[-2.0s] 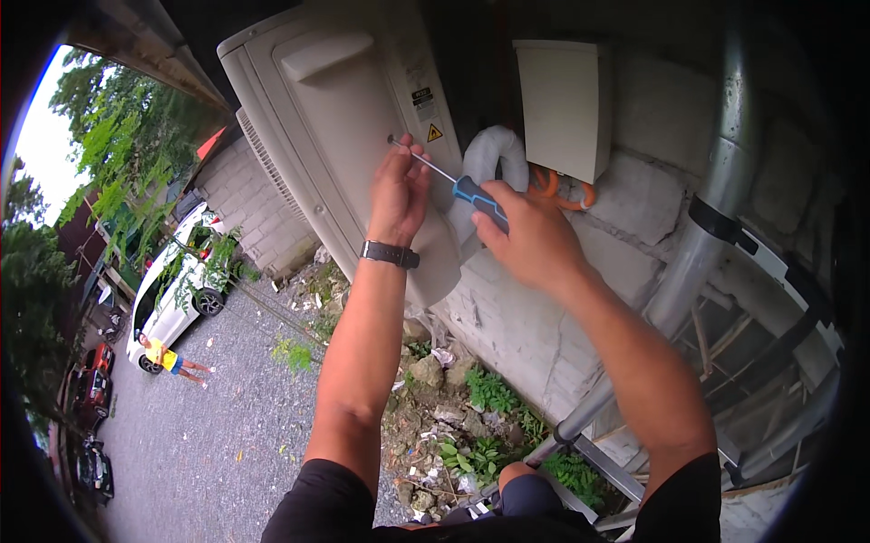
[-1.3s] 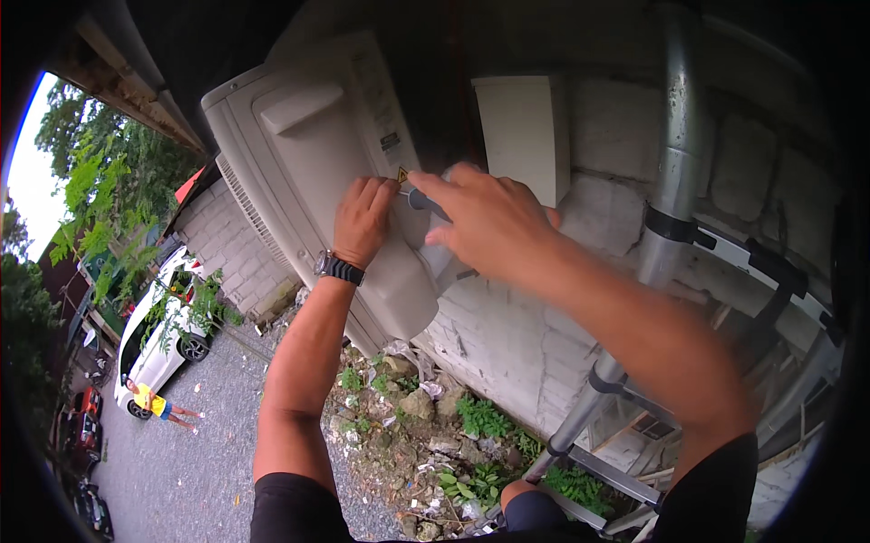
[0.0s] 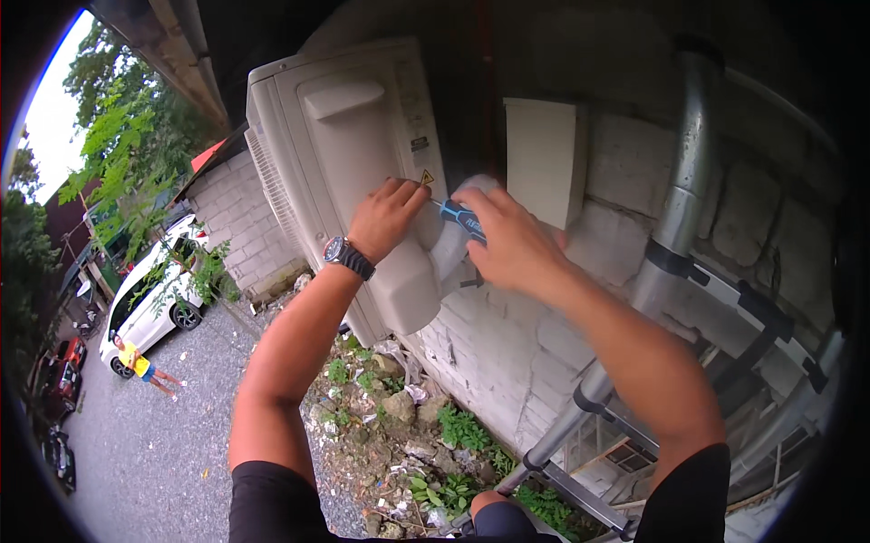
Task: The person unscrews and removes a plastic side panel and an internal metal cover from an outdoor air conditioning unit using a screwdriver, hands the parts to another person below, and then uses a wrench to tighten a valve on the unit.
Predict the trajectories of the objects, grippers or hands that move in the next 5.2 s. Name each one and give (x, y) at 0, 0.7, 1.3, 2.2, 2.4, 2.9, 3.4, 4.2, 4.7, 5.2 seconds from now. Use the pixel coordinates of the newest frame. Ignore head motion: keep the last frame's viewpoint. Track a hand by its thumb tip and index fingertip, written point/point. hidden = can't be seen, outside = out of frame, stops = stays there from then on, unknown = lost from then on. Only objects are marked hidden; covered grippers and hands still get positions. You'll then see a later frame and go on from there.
blue and black screwdriver: (450, 209) (451, 198) (444, 197) (484, 201) (491, 203) (490, 222) (431, 198) (452, 241) (452, 253) (457, 267)
left hand: (420, 204)/(423, 193) (412, 190)/(410, 176) (398, 191)/(400, 180) (390, 189)/(397, 177) (392, 188)/(398, 177) (390, 185)/(395, 179) (395, 178)/(396, 175) (404, 177)/(403, 171) stops
right hand: (465, 232)/(468, 200) (477, 225)/(482, 199) (455, 214)/(458, 202) (437, 198)/(435, 197) (438, 196)/(437, 189) (429, 199)/(429, 189) (445, 212)/(443, 202) (458, 252)/(459, 238) (452, 261)/(453, 248) (451, 269)/(454, 258)

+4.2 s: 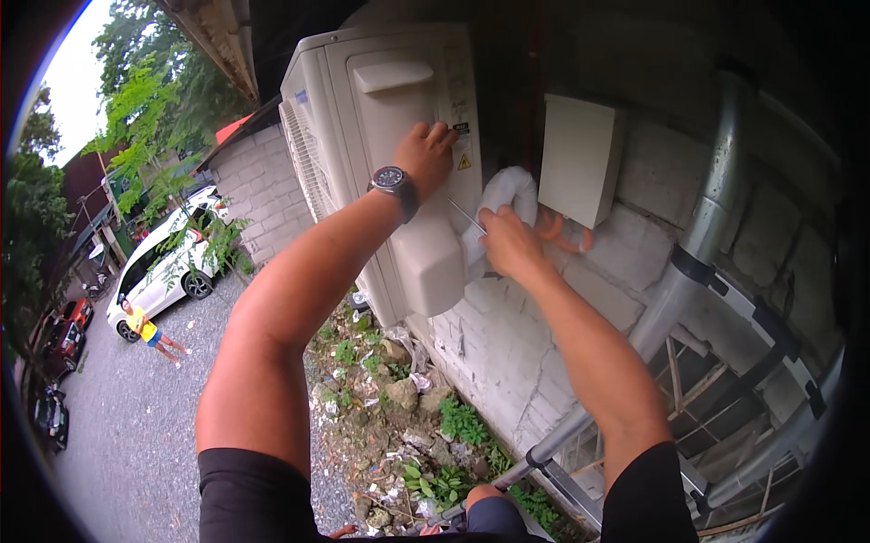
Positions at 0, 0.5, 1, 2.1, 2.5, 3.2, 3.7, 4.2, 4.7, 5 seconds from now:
blue and black screwdriver: (481, 228) (480, 239) (482, 255) (468, 302) (477, 301) (449, 417) (463, 465) (470, 472) (441, 493) (437, 494)
beige plastic side panel: (408, 190) (408, 190) (408, 190) (405, 182) (411, 182) (341, 302) (363, 438) (358, 467) (340, 492) (337, 500)
left hand: (440, 160)/(439, 154) (436, 160)/(435, 157) (439, 163)/(437, 157) (424, 227)/(428, 223) (422, 240)/(425, 234) (311, 318)/(313, 304) (317, 435)/(320, 419) (341, 473)/(346, 459) (335, 493)/(330, 491) (316, 504)/(311, 503)
right hand: (487, 239)/(488, 226) (479, 247)/(481, 235) (476, 255)/(480, 245) (447, 270)/(470, 271) (454, 279)/(467, 277) (429, 420)/(429, 408) (445, 419)/(427, 442) (437, 469)/(431, 473) (412, 499)/(404, 487) (414, 501)/(405, 490)

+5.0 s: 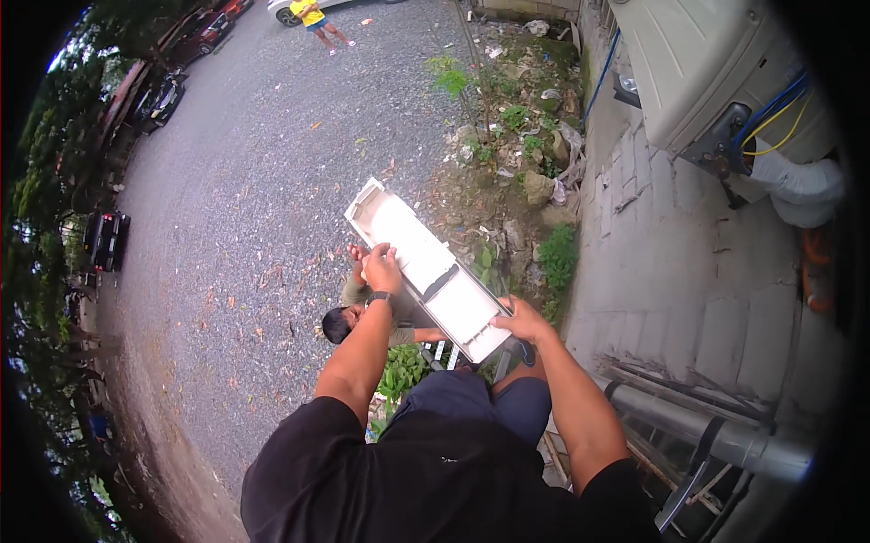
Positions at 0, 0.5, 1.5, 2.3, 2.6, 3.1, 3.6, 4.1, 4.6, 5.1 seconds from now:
blue and black screwdriver: (515, 334) (513, 328) (667, 392) (778, 344) hidden hidden hidden hidden hidden hidden
beige plastic side panel: (427, 270) (423, 271) (404, 243) hidden hidden hidden hidden hidden hidden hidden
left hand: (396, 250)/(392, 245) (440, 303)/(440, 301) (501, 209)/(498, 192) (820, 261)/(816, 274) unknown
right hand: (492, 323)/(493, 302) (490, 324)/(494, 306) (690, 363)/(668, 359) (756, 362)/(770, 348) unknown

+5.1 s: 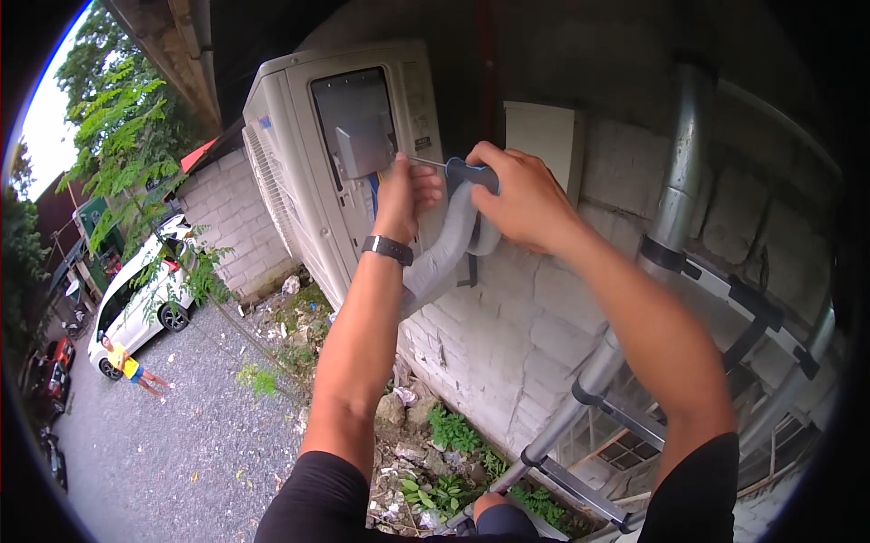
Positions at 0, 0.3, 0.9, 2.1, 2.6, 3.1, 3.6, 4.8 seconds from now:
blue and black screwdriver: (453, 170) (447, 162) (445, 160) (439, 151) (445, 148) (444, 159) (459, 172) (465, 165)
left hand: (402, 159)/(407, 159) (393, 161)/(400, 144) (307, 119)/(255, 107) (310, 119)/(254, 107) (323, 122)/(259, 111) (386, 169)/(393, 133) (423, 170)/(435, 156) (395, 158)/(395, 154)
right hand: (479, 193)/(477, 181) (482, 185)/(476, 160) (485, 179)/(478, 164) (476, 159)/(474, 145) (479, 157)/(474, 139) (478, 178)/(470, 162) (484, 190)/(486, 172) (486, 178)/(494, 159)

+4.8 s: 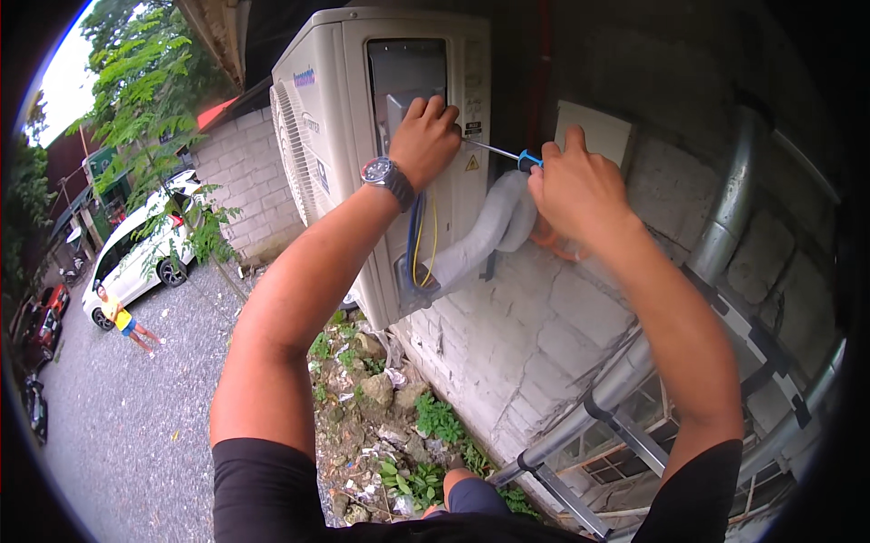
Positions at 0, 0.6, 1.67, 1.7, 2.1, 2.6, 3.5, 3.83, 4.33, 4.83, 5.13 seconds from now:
blue and black screwdriver: (525, 160) (535, 154) (473, 177) (472, 179) (462, 180) (496, 180) (495, 185) (494, 188) (480, 182) (468, 177) (461, 174)
left hand: (446, 139)/(446, 134) (448, 127)/(450, 116) (381, 152)/(394, 135) (379, 153)/(393, 136) (385, 153)/(384, 148) (387, 147)/(384, 142) (384, 141)/(387, 138) (400, 133)/(403, 137) unknown
right hand: (545, 177)/(556, 159) (556, 177)/(567, 155) (493, 195)/(505, 185) (492, 195)/(504, 186) (475, 195)/(487, 177) (492, 192)/(498, 173) (480, 189)/(480, 186) (473, 191)/(482, 168) unknown

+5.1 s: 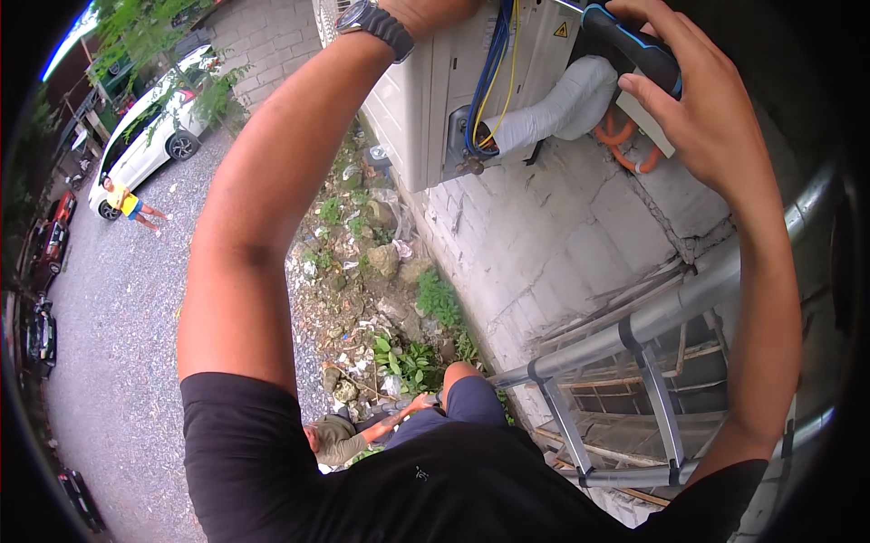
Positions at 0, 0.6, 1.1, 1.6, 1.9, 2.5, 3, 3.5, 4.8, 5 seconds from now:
blue and black screwdriver: (594, 19) (590, 22) (591, 26) (600, 15) (596, 16) (611, 35) (549, 12) (539, 11) (535, 6) (557, 14)
right hand: (635, 65)/(623, 31) (621, 49)/(617, 24) (619, 55)/(624, 54) (632, 47)/(633, 5) (632, 55)/(633, 23) (643, 72)/(651, 49) outside/(514, 7) outside/(505, 0) outside outside

